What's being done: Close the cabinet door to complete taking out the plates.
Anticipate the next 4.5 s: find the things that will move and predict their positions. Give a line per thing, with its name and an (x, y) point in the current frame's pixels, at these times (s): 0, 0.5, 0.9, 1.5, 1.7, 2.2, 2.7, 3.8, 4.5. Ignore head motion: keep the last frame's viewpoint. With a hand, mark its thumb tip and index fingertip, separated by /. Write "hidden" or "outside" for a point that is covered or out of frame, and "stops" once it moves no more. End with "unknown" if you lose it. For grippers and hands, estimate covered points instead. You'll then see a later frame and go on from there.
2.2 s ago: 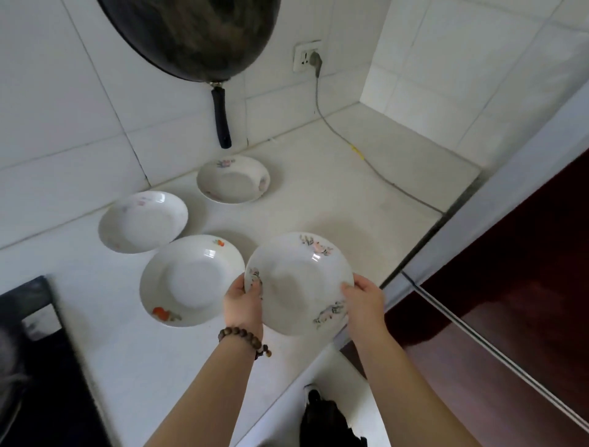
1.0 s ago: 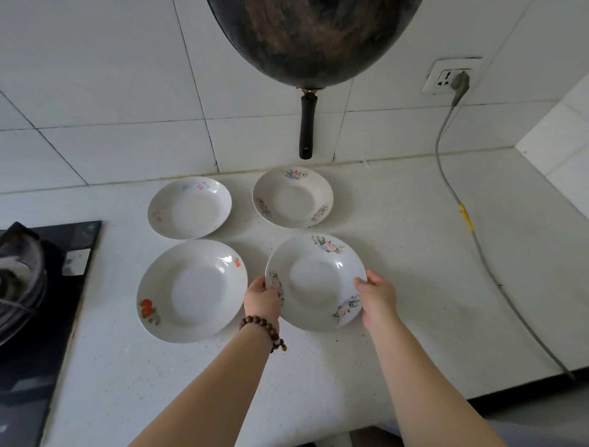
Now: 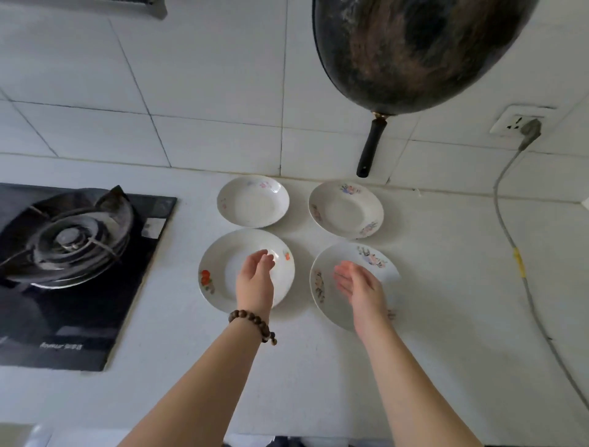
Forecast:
left hand: (266, 257)/(271, 251) (17, 366)/(34, 350) outside unknown
right hand: (350, 266)/(338, 265) (151, 279)/(136, 291) outside outside outside outside outside unknown

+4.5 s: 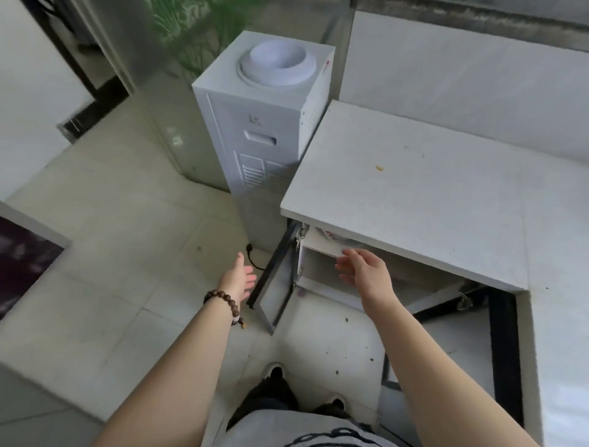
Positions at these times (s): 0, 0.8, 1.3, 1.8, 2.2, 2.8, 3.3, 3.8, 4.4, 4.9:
gray cabinet door with black trim and a small sticker: (276, 277) (293, 277) (324, 269) (328, 261) (328, 257) (335, 258) stops
gray cabinet door with black trim: (453, 348) (453, 348) (453, 348) (453, 348) (453, 348) (453, 348) (453, 348) (440, 350) (428, 335) (414, 314)
left hand: (242, 255)/(255, 271) (284, 276)/(299, 290) (341, 265)/(351, 272) (357, 255)/(360, 253) (364, 250)/(366, 251) (423, 293)/(431, 299) (425, 325)/(432, 330) (410, 325)/(418, 328) (387, 317)/(393, 321) (369, 295)/(375, 298)
right hand: (348, 252)/(341, 254) (374, 258)/(365, 258) (431, 283)/(422, 279) (435, 292)/(425, 286) (442, 299)/(434, 294) (481, 371)/(476, 361) (485, 404)/(498, 416) (484, 403)/(504, 411) (465, 389)/(454, 383) (436, 329)/(415, 323)

